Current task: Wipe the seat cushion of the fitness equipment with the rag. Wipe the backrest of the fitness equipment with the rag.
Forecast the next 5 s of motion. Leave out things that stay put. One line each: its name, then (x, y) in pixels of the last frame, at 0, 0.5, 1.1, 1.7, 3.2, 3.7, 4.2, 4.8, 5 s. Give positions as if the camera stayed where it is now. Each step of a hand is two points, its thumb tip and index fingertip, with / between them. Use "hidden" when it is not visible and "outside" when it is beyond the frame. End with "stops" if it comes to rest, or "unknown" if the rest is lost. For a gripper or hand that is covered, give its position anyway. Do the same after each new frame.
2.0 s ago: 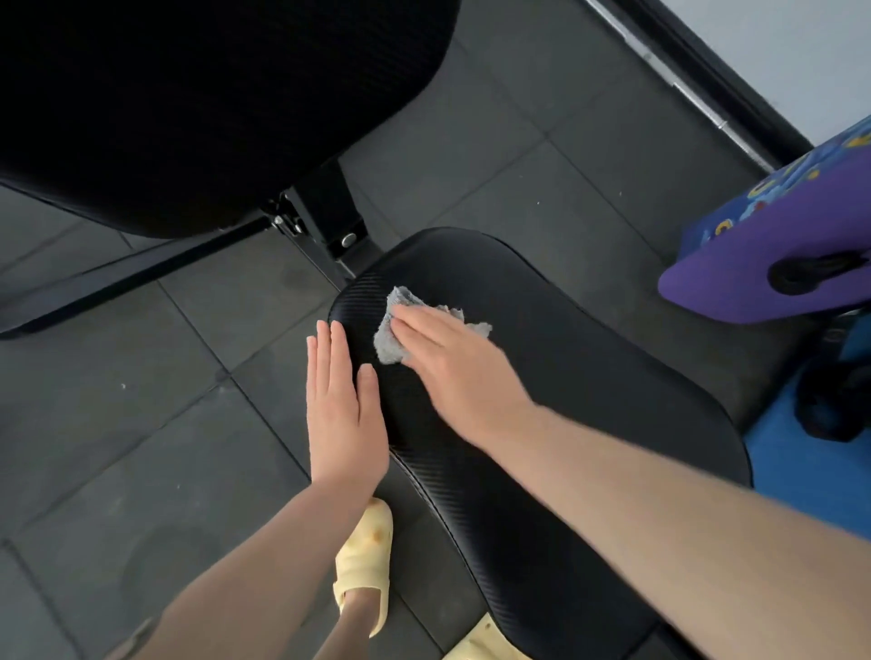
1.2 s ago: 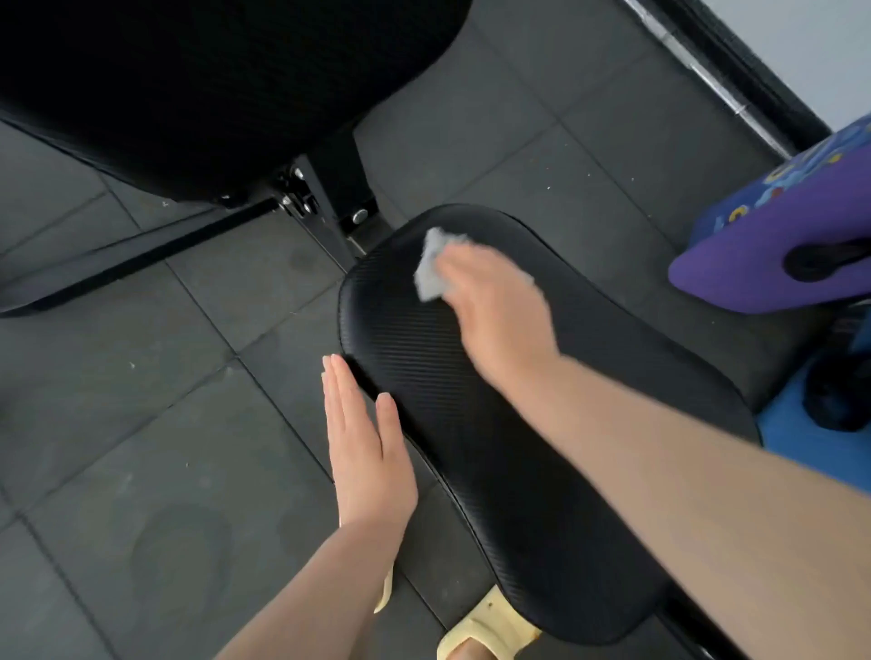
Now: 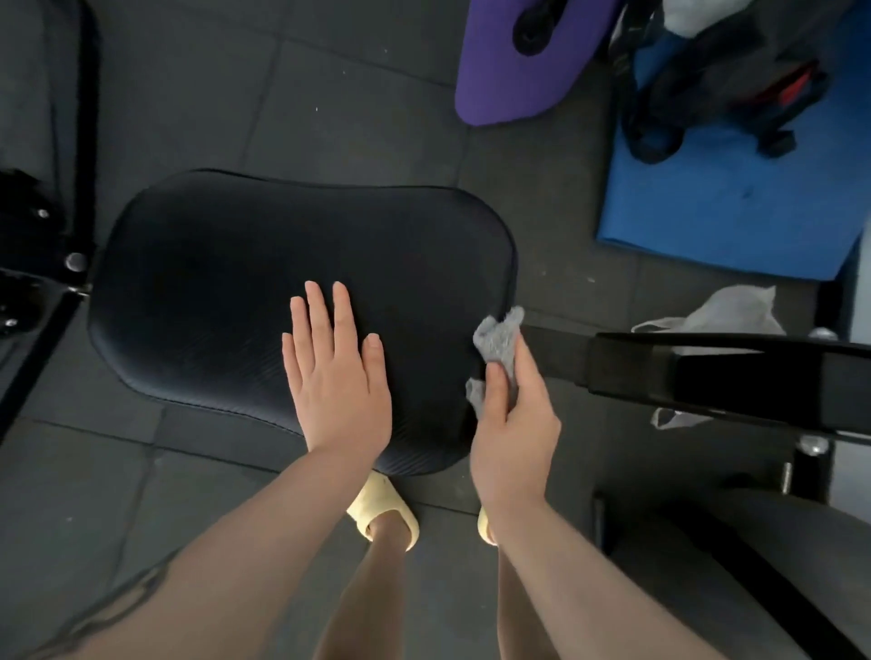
small gray rag: (495, 351) (469, 423) (451, 439) (444, 449) hidden hidden hidden hidden hidden
left hand: (365, 334)/(331, 283) (365, 362)/(346, 306) (369, 389)/(350, 332) (355, 433)/(357, 374) unknown
right hand: (494, 365)/(511, 323) (454, 443)/(498, 400) (447, 445)/(473, 397) (444, 454)/(492, 430) unknown

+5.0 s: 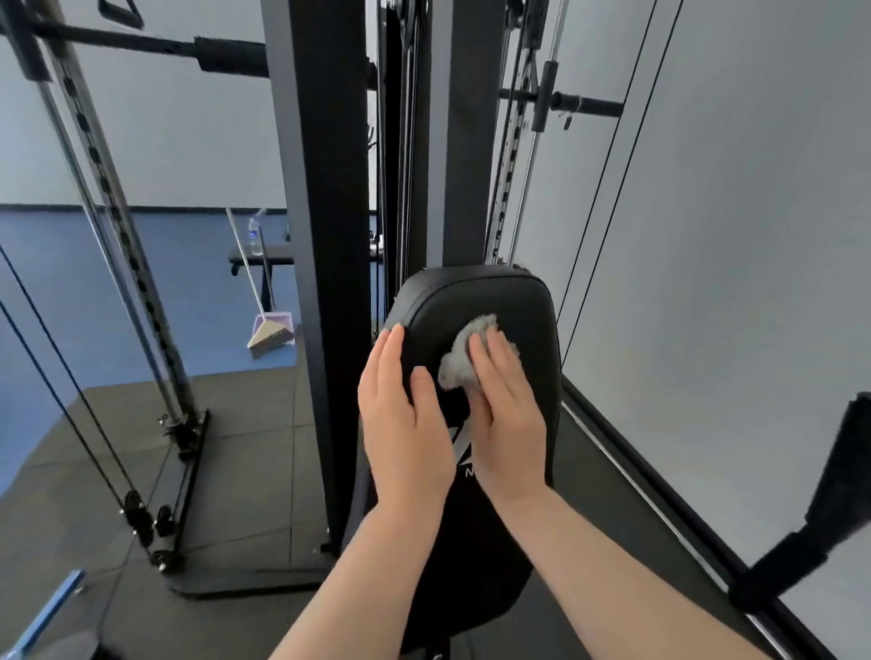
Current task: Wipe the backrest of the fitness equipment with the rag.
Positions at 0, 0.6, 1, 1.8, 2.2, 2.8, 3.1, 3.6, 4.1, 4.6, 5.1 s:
small gray rag: (470, 354) (457, 328) (483, 307) (435, 374) (427, 405) (455, 306) (480, 365) (510, 302) (517, 310) (527, 331) (525, 361)
left hand: (416, 366)/(395, 321) (412, 314)/(424, 275) (418, 296)/(446, 266) (412, 314)/(430, 273) (398, 320)/(417, 281) (413, 305)/(429, 273) (444, 288)/(471, 263) (465, 301)/(491, 273) (451, 301)/(484, 270) (472, 333)/(508, 319) (475, 348)/(514, 328)
right hand: (465, 380)/(480, 335) (465, 345)/(476, 296) (482, 329)/(505, 284) (444, 394)/(455, 356) (439, 421)/(438, 384) (459, 325)/(469, 290) (483, 378)/(495, 348) (511, 317)/(525, 289) (516, 333)/(536, 304) (516, 357)/(544, 330) (509, 375)/(540, 350)

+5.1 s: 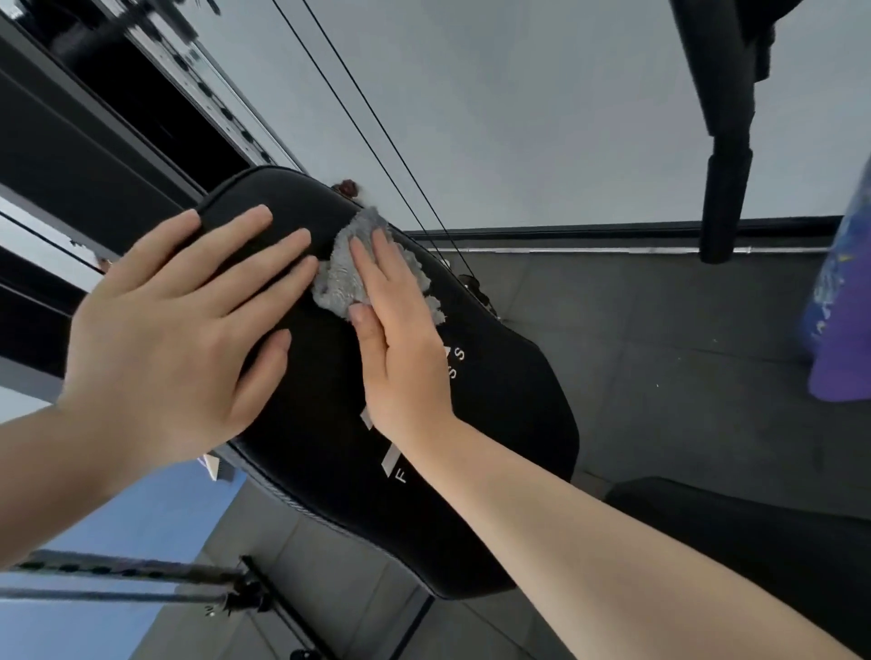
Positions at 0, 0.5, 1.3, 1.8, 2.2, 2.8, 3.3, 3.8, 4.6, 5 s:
small gray rag: (357, 269) (437, 290) (445, 353) (447, 380) (467, 333) (541, 389) (514, 437) (548, 497) (444, 539) (426, 542)
left hand: (280, 320)/(301, 252) (329, 381)/(354, 307) (394, 398)/(403, 322) (393, 406)/(401, 330) (442, 449)/(450, 371) (458, 461)/(474, 393) (474, 477)/(492, 409) (475, 480)/(495, 415) (428, 513)/(459, 456) (390, 520)/(420, 452)
right hand: (358, 301)/(358, 244) (436, 314)/(449, 269) (442, 380)/(453, 334) (443, 409)/(457, 363) (469, 354)/(478, 311) (538, 404)/(555, 370) (508, 457)/(525, 418) (543, 503)/(558, 478) (440, 566)/(457, 510) (434, 563)/(435, 517)

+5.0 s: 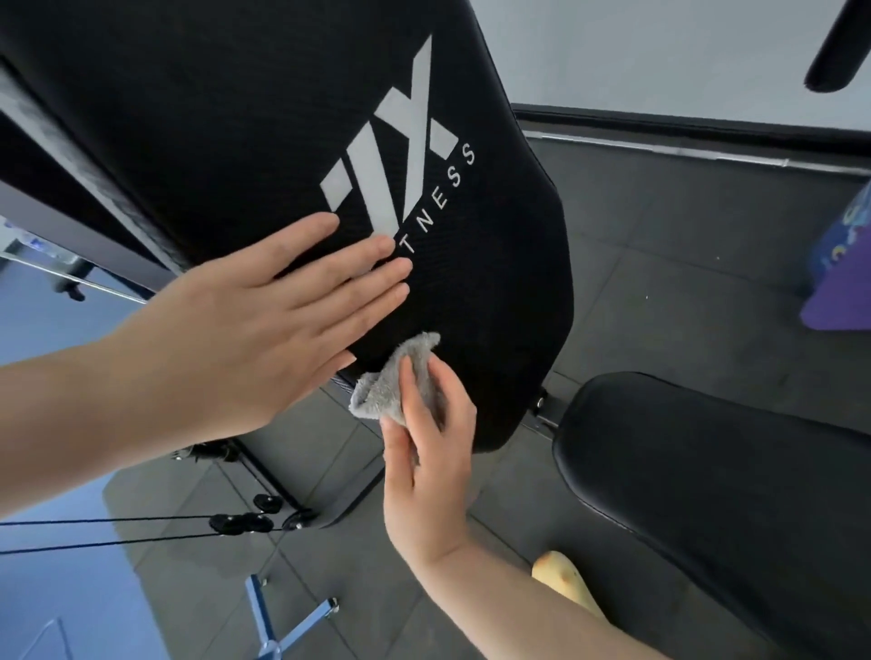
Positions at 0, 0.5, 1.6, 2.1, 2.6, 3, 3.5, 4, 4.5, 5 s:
small gray rag: (396, 382) (339, 242) outside outside outside outside outside outside outside outside
left hand: (355, 342)/(403, 262) (224, 170)/(257, 11) outside outside outside unknown
right hand: (404, 405)/(411, 358) (337, 275)/(357, 206) outside outside outside outside outside outside outside outside

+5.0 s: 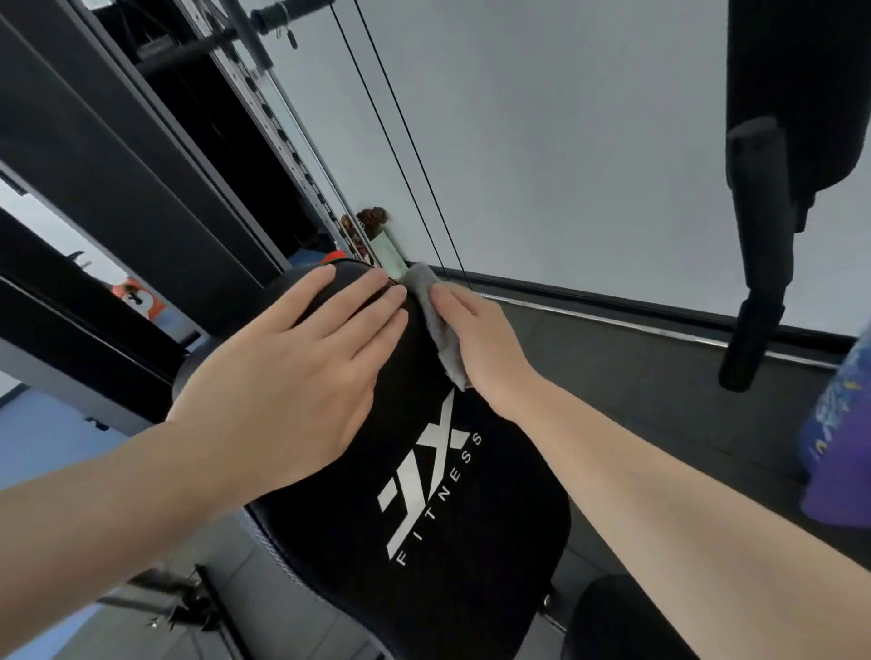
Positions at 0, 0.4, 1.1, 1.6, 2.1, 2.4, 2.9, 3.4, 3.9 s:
small gray rag: (437, 323) (458, 345) (521, 415) (558, 460) (571, 490) (503, 384) (283, 289) (304, 293) (207, 397)
left hand: (368, 368)/(388, 300) (396, 384)/(415, 309) (477, 465)/(498, 402) (518, 524)/(551, 475) (516, 518)/(546, 469) (477, 496)/(480, 443) (273, 449)/(128, 391) (265, 442)/(143, 387) (274, 488)/(178, 493)
right hand: (440, 290)/(418, 308) (459, 308)/(442, 334) (520, 394)/(507, 403) (559, 442)/(543, 449) (572, 468)/(553, 474) (501, 356)/(483, 375) (270, 254)/(309, 292) (278, 266)/(300, 299) (176, 380)/(218, 384)

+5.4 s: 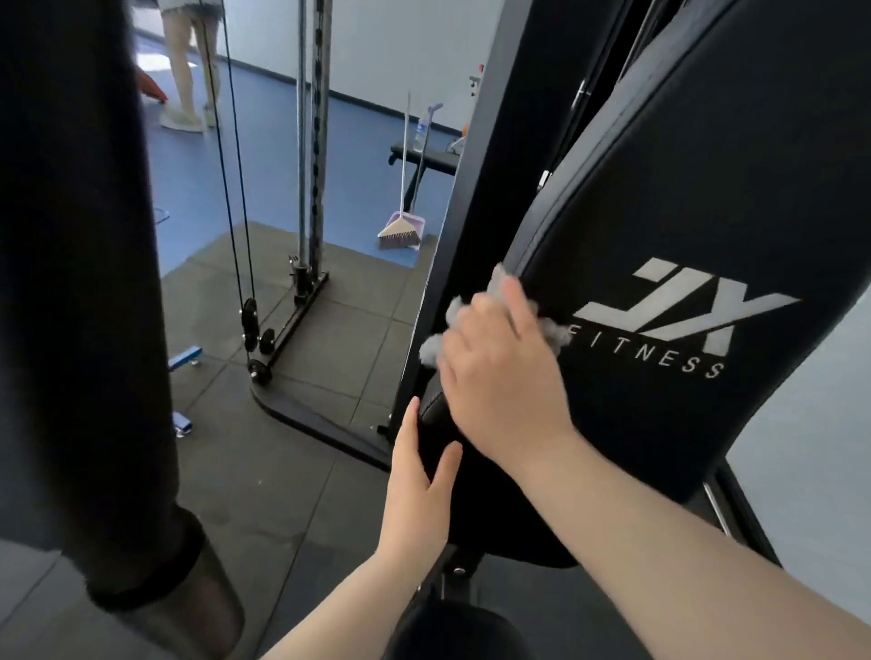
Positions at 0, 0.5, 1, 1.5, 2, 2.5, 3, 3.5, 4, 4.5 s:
small gray rag: (483, 324) (430, 397) (425, 452) (421, 463) (422, 442) (426, 407) (422, 482) (430, 389) (564, 386) outside
left hand: (457, 442)/(419, 395) (447, 486)/(427, 436) (449, 538)/(433, 479) (432, 569)/(416, 494) (434, 543)/(418, 478) (434, 534)/(419, 472) (412, 566)/(428, 505) (457, 486)/(440, 410) (520, 479)/(506, 373) (667, 553)/(706, 445)
right hand: (458, 353)/(468, 349) (421, 423)/(433, 417) (400, 481)/(413, 458) (408, 490)/(418, 463) (403, 470)/(425, 445) (405, 424)/(433, 414) (406, 514)/(400, 476) (447, 401)/(449, 392) (598, 421)/(567, 380) outside

